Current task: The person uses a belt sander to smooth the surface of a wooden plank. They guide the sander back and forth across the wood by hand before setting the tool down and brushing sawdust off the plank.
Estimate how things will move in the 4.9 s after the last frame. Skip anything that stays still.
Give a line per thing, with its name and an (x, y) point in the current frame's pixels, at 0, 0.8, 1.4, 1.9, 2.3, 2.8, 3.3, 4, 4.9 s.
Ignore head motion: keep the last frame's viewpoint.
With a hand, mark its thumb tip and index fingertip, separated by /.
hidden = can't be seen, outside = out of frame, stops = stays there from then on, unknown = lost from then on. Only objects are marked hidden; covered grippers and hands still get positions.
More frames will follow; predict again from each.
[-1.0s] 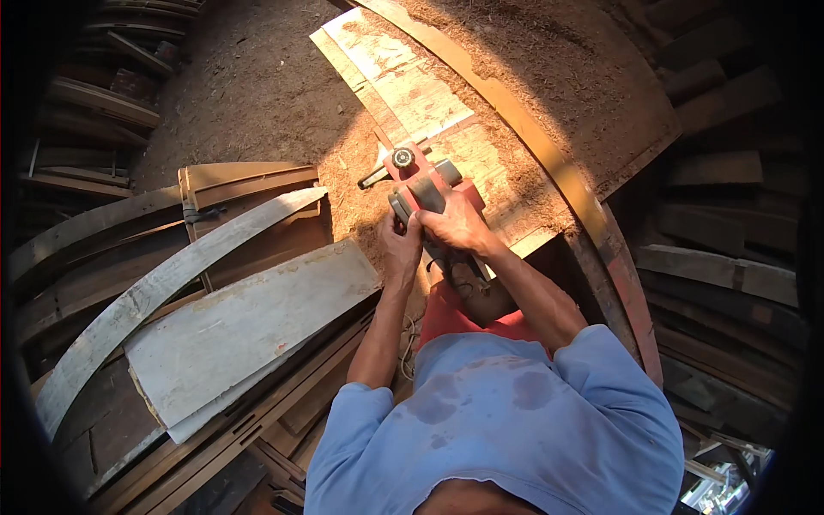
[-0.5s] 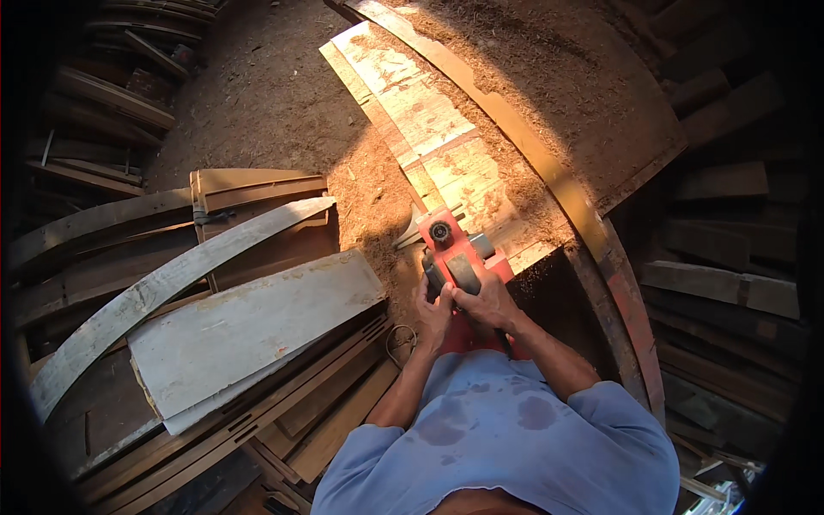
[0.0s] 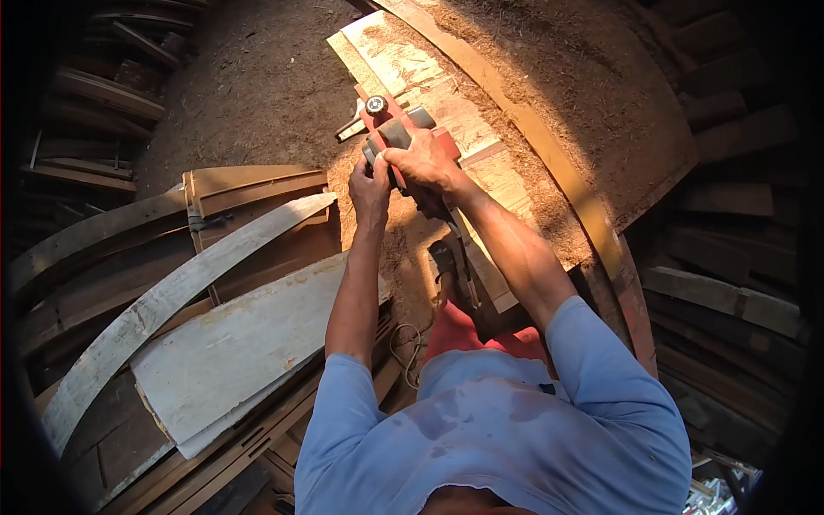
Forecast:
red and grey electric sander: (402, 139) (496, 308) (442, 198) (421, 178) (425, 175) (425, 176) (403, 140) (436, 199) (416, 162)
left hand: (383, 157)/(387, 157) (490, 334)/(463, 317) (441, 225)/(416, 216) (410, 231)/(390, 229) (487, 314)/(482, 306) (455, 294)/(443, 276) (416, 199)/(385, 189) (433, 238)/(410, 224) (418, 206)/(394, 193)
right hand: (393, 158)/(395, 157) (500, 344)/(500, 323) (443, 229)/(446, 223) (424, 200)/(425, 190) (416, 193)/(419, 186) (414, 192)/(422, 192) (392, 152)/(395, 142) (429, 222)/(430, 209) (407, 180)/(408, 168)

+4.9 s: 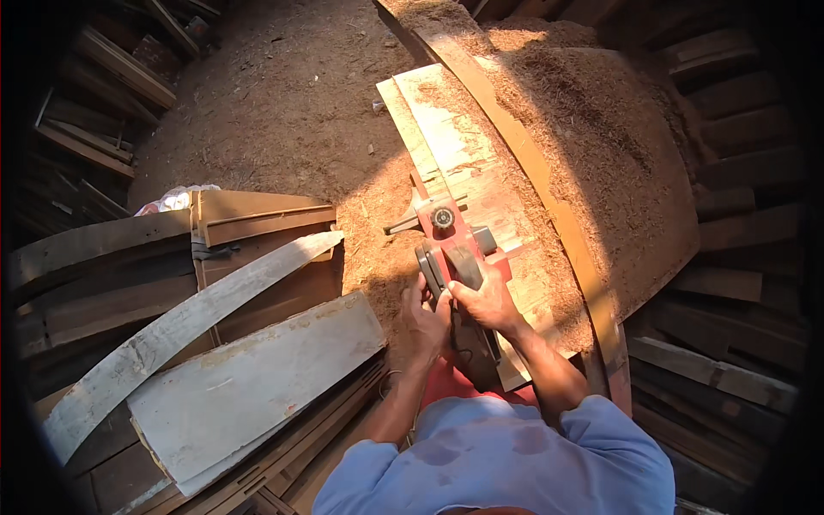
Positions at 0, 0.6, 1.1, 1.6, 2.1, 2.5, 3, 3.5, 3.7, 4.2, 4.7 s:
red and grey electric sander: (456, 252) (403, 126) (455, 252) (501, 390) (477, 308) (474, 298) (497, 385) (475, 317) (474, 367) (480, 419) (499, 412)
left hand: (447, 292)/(425, 275) (392, 154)/(378, 148) (440, 279)/(433, 265) (488, 408)/(473, 394) (458, 331)/(450, 320) (459, 317)/(453, 309) (482, 399)/(474, 388) (454, 331)/(444, 318) (430, 376)/(419, 360) (448, 429)/(474, 416) (473, 399)/(490, 401)
right hand: (452, 280)/(451, 263) (389, 137)/(396, 139) (447, 277)/(457, 236) (498, 423)/(503, 405) (469, 338)/(470, 323) (468, 329)/(470, 304) (495, 417)/(499, 402) (469, 355)/(471, 332) (463, 398)/(468, 376) (461, 444)/(467, 419) (468, 428)/(468, 417)

